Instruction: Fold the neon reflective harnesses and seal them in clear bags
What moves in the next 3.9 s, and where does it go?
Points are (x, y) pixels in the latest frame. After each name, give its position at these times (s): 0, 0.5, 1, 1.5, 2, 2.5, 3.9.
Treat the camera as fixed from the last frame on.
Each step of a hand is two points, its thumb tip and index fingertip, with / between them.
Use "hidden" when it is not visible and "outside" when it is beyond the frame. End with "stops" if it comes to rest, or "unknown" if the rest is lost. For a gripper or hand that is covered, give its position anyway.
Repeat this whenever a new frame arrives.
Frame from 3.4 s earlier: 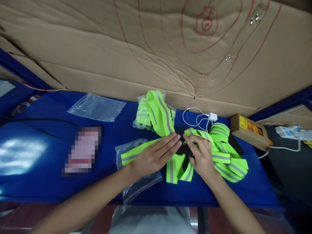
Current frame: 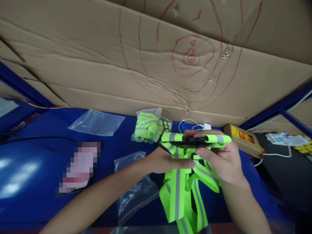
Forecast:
neon reflective harness: (188, 170) (187, 168) (184, 167) (182, 166) (184, 167) (182, 164) (202, 153)
left hand: (198, 167)/(204, 150) (180, 156)/(196, 159) (176, 154)/(188, 138) (187, 142)/(183, 127) (185, 154)/(195, 137) (195, 155)/(198, 152) unknown
right hand: (195, 150)/(194, 136) (198, 150)/(198, 139) (203, 163)/(191, 137) (186, 138)/(183, 122) (184, 146)/(186, 130) (191, 142)/(199, 130) (238, 143)/(269, 134)

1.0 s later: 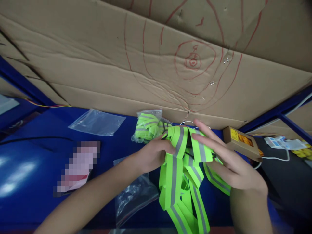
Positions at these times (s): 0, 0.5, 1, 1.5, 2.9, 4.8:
neon reflective harness: (185, 168) (183, 168) (185, 168) (183, 165) (203, 154) (184, 166)
left hand: (177, 155)/(189, 139) (189, 144)/(184, 128) (187, 155)/(196, 139) (196, 157)/(198, 153) unknown
right hand: (204, 164)/(193, 139) (187, 139)/(185, 124) (186, 147)/(188, 131) (192, 144)/(200, 132) (239, 146)/(269, 137) (191, 142)/(198, 131)

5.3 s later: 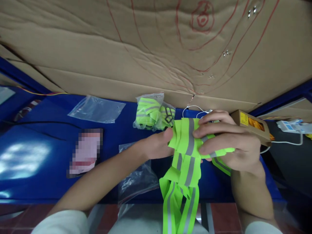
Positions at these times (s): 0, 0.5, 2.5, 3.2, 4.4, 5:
neon reflective harness: (188, 159) (183, 154) (165, 188) (165, 176) (167, 176) (168, 168)
left hand: (184, 130)/(197, 143) (190, 148)/(194, 123) unknown
right hand: (200, 151)/(198, 156) (194, 149)/(187, 123) (180, 168)/(172, 163) (180, 166)/(172, 160) (180, 156)/(177, 149) (172, 166)/(174, 146)

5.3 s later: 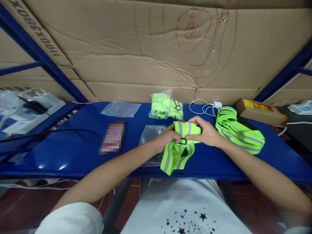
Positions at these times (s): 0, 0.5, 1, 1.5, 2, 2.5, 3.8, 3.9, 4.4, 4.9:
neon reflective harness: (181, 140) (183, 140) (190, 133) (188, 135) (191, 133) (188, 131) (182, 131) stops
left hand: (178, 141)/(184, 128) (179, 141)/(187, 128) (193, 147)/(196, 136) (198, 151)/(195, 145) (196, 147)/(199, 138) (199, 148)/(197, 133) (188, 126)/(191, 123) (190, 132)/(192, 124) (189, 139)/(190, 130) (190, 137)/(187, 124)
right hand: (185, 137)/(187, 125) (184, 138)/(188, 125) (191, 130)/(200, 116) (186, 140)/(187, 120) (188, 135)/(193, 121) (184, 134)/(190, 121) (191, 129)/(179, 127) (190, 125)/(182, 116) (183, 132)/(182, 125) (183, 131)/(183, 122)

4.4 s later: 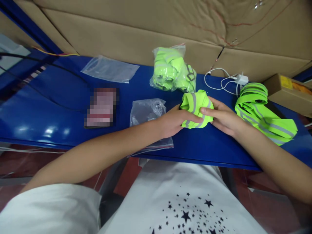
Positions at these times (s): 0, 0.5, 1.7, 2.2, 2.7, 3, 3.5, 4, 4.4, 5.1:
neon reflective harness: (196, 109) (197, 108) (220, 112) (213, 107) (231, 91) (232, 92) (222, 98) (217, 104) (220, 104) (209, 125)
clear zip bag: (150, 125) (150, 125) (150, 125) (178, 131) (191, 135) (178, 120) (171, 111) (173, 116) (173, 112) (167, 119)
left hand: (207, 122)/(208, 109) (210, 119)/(204, 101) (172, 154)/(176, 127) (189, 152)/(199, 148) (180, 169)/(203, 141) (196, 146)/(198, 116) (187, 128)/(193, 100) (195, 128)/(196, 100) (195, 124)/(198, 95) (194, 135)/(209, 107)
right hand: (198, 112)/(195, 101) (198, 110)/(198, 97) (223, 119)/(221, 100) (211, 110)/(212, 97) (232, 90)/(233, 83) (233, 92)/(235, 82) (223, 100)/(224, 89) (218, 104)/(215, 93) (219, 104)/(216, 94) (205, 118)/(204, 110)

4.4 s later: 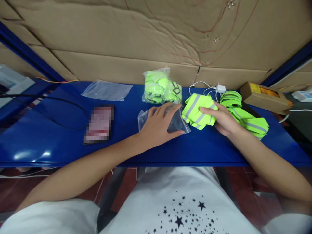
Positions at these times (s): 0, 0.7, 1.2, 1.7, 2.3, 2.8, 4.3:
neon reflective harness: (199, 111) (194, 129) (191, 141) (189, 129) (187, 131) (185, 128) (182, 125)
clear zip bag: (163, 122) (159, 128) (156, 148) (158, 137) (159, 127) stops
left hand: (182, 131)/(181, 106) (183, 140)/(190, 115) (190, 158)/(196, 114) (178, 131)/(181, 102) (171, 130)/(182, 116) (171, 130)/(178, 121) (181, 131)/(176, 125)
right hand: (198, 112)/(197, 104) (188, 124)/(189, 117) (184, 138)/(181, 130) (189, 136)/(183, 121) (186, 139)/(175, 141) (184, 134)/(180, 117) (171, 137)/(180, 128)

